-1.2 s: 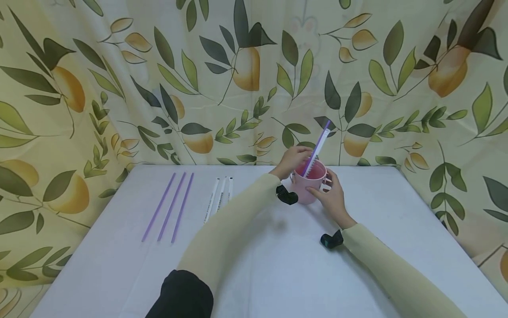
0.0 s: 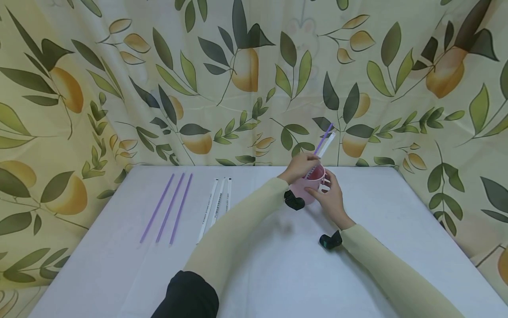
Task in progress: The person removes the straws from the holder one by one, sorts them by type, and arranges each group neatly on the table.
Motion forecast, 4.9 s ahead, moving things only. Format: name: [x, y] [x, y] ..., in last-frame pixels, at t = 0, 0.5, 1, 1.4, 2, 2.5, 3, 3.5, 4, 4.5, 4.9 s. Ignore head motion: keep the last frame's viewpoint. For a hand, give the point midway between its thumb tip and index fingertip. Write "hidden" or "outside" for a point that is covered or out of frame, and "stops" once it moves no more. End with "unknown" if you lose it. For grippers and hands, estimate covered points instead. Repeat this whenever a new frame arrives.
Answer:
white paper-wrapped straw: [320, 156] [328, 171] [325, 163] [319, 152] [298, 128] [274, 136] [251, 171] [240, 199] [238, 207] stops
left hand: [329, 160] [334, 174] [334, 169] [327, 156] [307, 126] [283, 132] [261, 164] [250, 190] [248, 200] stops

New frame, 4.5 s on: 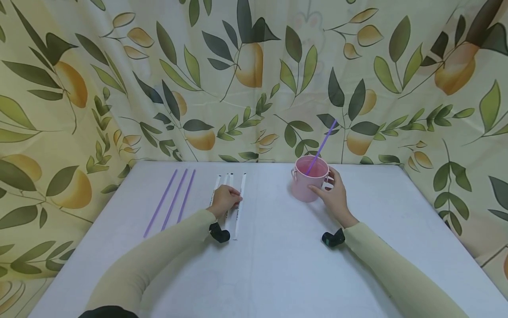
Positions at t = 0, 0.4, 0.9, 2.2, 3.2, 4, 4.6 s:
purple plastic straw: [321, 147] [321, 147] [321, 147] [321, 147] [328, 153] [337, 165] [328, 144]
left hand: [250, 197] [250, 196] [251, 180] [313, 146] [333, 160] [339, 172] [334, 152]

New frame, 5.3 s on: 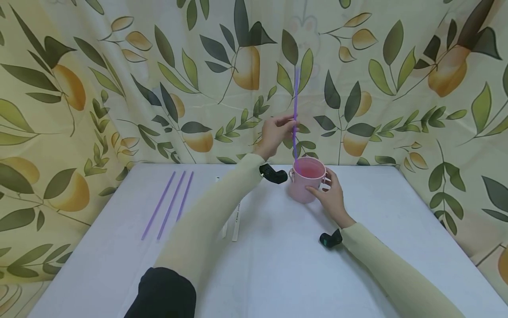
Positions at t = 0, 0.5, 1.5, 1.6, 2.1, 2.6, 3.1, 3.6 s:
purple plastic straw: [295, 118] [267, 141] [182, 174] [173, 177] [147, 190] [147, 197] [146, 201] [146, 202]
left hand: [305, 119] [278, 138] [195, 168] [186, 170] [159, 184] [160, 193] [158, 196] [156, 195]

